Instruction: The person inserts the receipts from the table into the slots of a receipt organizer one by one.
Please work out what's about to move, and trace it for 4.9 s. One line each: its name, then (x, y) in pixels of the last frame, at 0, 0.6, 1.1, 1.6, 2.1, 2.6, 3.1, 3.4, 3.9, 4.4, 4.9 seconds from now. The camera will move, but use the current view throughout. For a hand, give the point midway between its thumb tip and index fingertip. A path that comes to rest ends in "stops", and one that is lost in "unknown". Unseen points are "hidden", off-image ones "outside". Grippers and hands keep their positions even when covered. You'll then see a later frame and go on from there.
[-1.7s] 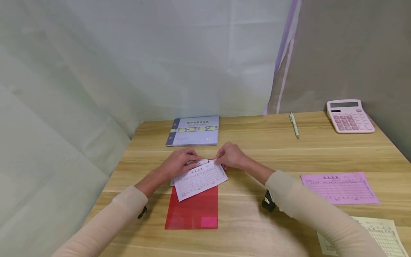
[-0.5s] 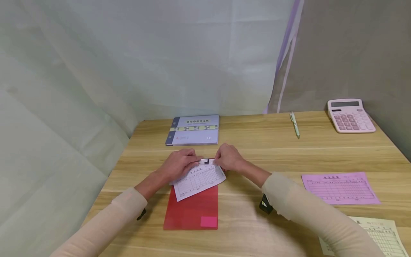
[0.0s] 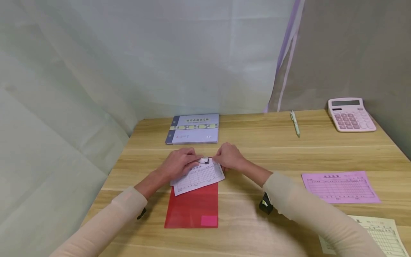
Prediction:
right hand: (207, 162) (207, 167) (207, 166) (207, 168) (208, 168) (207, 168) (210, 161) (208, 169) (207, 173) stops

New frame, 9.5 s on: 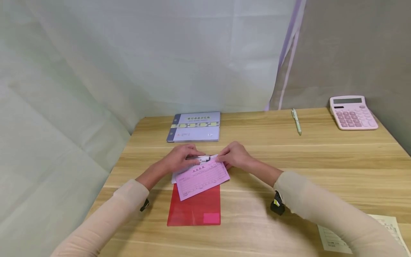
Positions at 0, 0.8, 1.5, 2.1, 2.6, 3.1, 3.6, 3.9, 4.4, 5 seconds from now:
pink receipt: (202, 178) (199, 177) (196, 170) stops

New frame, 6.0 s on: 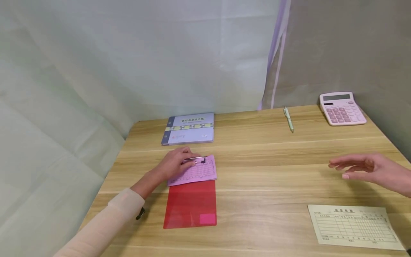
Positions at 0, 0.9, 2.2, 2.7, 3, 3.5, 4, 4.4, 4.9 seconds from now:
yellow receipt: (353, 226) (356, 226) (338, 198) (301, 166) (265, 160) (222, 166) (209, 172) (206, 173) (195, 180)
right hand: (331, 168) (347, 208) (353, 184) (316, 152) (276, 146) (233, 149) (218, 157) (218, 158) (205, 162)

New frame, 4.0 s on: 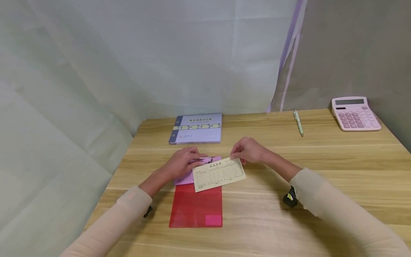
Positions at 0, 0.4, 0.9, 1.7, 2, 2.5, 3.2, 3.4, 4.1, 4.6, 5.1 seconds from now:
yellow receipt: (218, 174) (215, 175) (203, 180) (201, 178) (201, 178) (200, 178) (199, 172) stops
right hand: (225, 159) (226, 159) (212, 162) (211, 163) (212, 162) (210, 164) (211, 163) (209, 162) (211, 163) (212, 162) (212, 157)

